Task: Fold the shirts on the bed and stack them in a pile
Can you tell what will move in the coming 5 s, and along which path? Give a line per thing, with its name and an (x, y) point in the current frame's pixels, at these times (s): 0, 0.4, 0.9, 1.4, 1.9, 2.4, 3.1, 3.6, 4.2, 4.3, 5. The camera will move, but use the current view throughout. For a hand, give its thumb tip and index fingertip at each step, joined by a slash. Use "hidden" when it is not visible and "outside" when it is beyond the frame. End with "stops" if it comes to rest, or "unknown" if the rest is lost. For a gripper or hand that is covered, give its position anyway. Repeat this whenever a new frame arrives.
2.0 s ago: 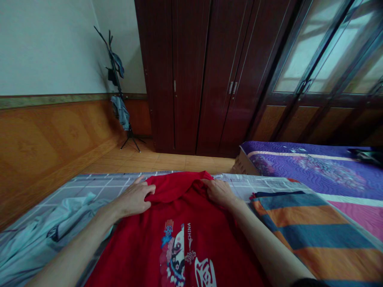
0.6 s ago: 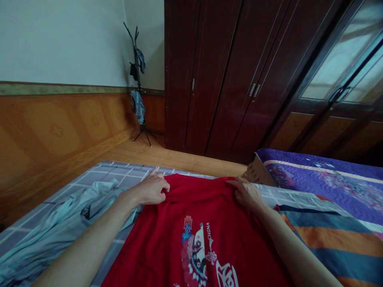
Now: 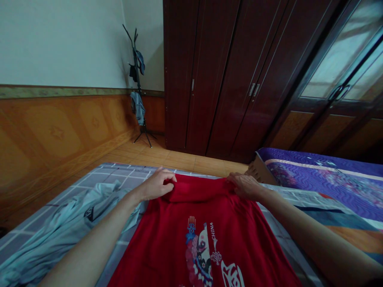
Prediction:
red printed T-shirt: (202, 235) (199, 234) (197, 233) (200, 236) (199, 240) (198, 263) outside outside outside outside outside
left hand: (170, 186)/(174, 188) (168, 177)/(171, 179) (161, 174)/(164, 178) (155, 174)/(157, 176) (161, 169)/(162, 170) (173, 196)/(176, 185) (133, 253)/(129, 261) (130, 248)/(126, 251) (119, 250)/(113, 257) (118, 251)/(111, 257) (117, 261)/(104, 268)
right hand: (238, 188)/(229, 185) (223, 185)/(214, 178) (213, 190)/(212, 191) (242, 181)/(241, 182) (242, 179)/(238, 175) (219, 198)/(216, 187) (240, 239)/(241, 222) (241, 239)/(240, 222) (247, 240)/(246, 224) (247, 240)/(246, 224) (253, 236)/(249, 224)

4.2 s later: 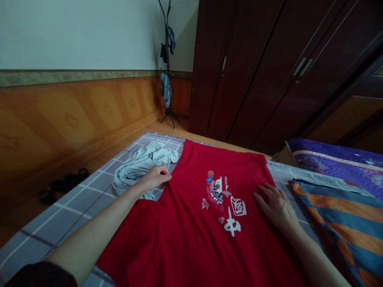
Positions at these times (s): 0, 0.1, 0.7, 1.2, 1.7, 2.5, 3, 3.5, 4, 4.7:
red printed T-shirt: (212, 214) (212, 214) (208, 213) (208, 207) (208, 203) (205, 221) (210, 227) (217, 223) (225, 223) (221, 221)
right hand: (255, 193)/(257, 186) (255, 193)/(257, 187) (261, 192)/(260, 186) (265, 158)/(270, 166) (263, 160)/(267, 160) (309, 274)/(289, 251) outside outside outside/(321, 275) (312, 251)/(307, 254)

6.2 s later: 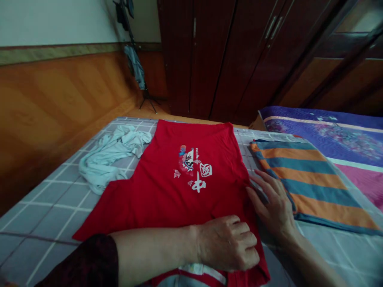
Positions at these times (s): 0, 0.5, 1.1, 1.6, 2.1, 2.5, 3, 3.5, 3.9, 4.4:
red printed T-shirt: (186, 187) (187, 185) (187, 185) (187, 185) (187, 185) (190, 186) (194, 183) stops
crumpled light blue shirt: (113, 154) (113, 154) (114, 150) (103, 151) (95, 156) stops
left hand: (254, 257)/(243, 254) (197, 210)/(191, 205) (98, 178)/(102, 163) (68, 153)/(68, 146) (94, 212)/(86, 213) (82, 205)/(76, 207) (149, 190)/(152, 182) (139, 178)/(143, 172) (142, 176)/(143, 178) (144, 175)/(144, 177)
right hand: (248, 189)/(246, 179) (223, 223)/(218, 194) (148, 273)/(136, 232) (151, 266)/(139, 231) outside/(127, 246) outside/(124, 261) outside/(126, 262) (146, 285)/(135, 255) (165, 221)/(158, 208) (157, 237)/(153, 231)

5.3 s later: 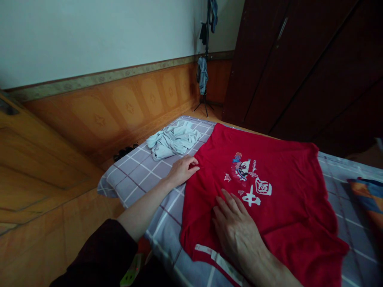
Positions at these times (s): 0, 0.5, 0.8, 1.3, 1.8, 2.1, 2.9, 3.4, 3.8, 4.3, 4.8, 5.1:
red printed T-shirt: (250, 195) (250, 196) (250, 196) (250, 197) (248, 201) (247, 201) (248, 218) (243, 213) (241, 196) (240, 188) (237, 187) (243, 193)
left hand: (198, 167)/(198, 166) (185, 216)/(193, 215) (180, 212)/(182, 217) (212, 202)/(218, 181) (179, 243)/(206, 231) (176, 224)/(201, 230) (188, 238)/(205, 241) (201, 153)/(200, 157) (197, 163)/(197, 166) (194, 167)/(193, 169) (190, 166)/(188, 170) (199, 165)/(198, 168)
right hand: (218, 215)/(212, 211) (217, 216)/(210, 211) (218, 213)/(210, 200) (216, 220)/(214, 223) outside outside unknown

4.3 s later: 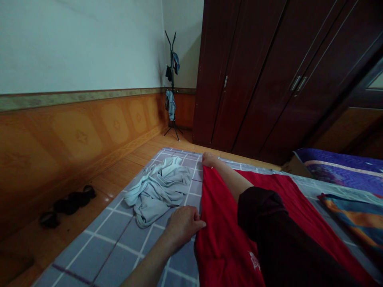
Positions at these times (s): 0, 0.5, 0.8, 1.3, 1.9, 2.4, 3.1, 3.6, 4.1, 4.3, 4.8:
red printed T-shirt: (254, 235) (252, 235) (261, 242) (259, 254) (252, 253) (257, 269) outside outside outside (304, 270) (252, 210)
left hand: (201, 223)/(198, 225) (195, 223)/(193, 229) (208, 220)/(205, 224) (215, 229)/(216, 219) (216, 232)/(218, 212) (213, 230)/(216, 211) outside outside outside (243, 277)/(246, 280) (227, 172)/(221, 169)
right hand: (200, 162)/(202, 159) (201, 163)/(203, 160) (200, 164)/(202, 160) (269, 167)/(275, 165) (284, 174)/(291, 172) (290, 209)/(294, 191) outside unknown

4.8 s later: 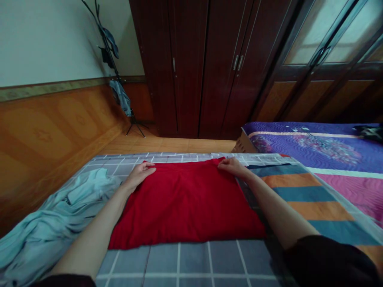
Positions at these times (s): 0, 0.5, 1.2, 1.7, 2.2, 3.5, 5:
left hand: (157, 169)/(156, 166) (154, 168)/(154, 166) (174, 179)/(177, 176) (163, 176)/(158, 164) (171, 182)/(167, 168) (151, 231)/(156, 207) (150, 230)/(159, 209)
right hand: (219, 166)/(218, 170) (218, 163)/(217, 166) (202, 181)/(197, 171) (197, 185)/(204, 168) (197, 185)/(203, 168) (192, 220)/(198, 198) (213, 184)/(220, 170)

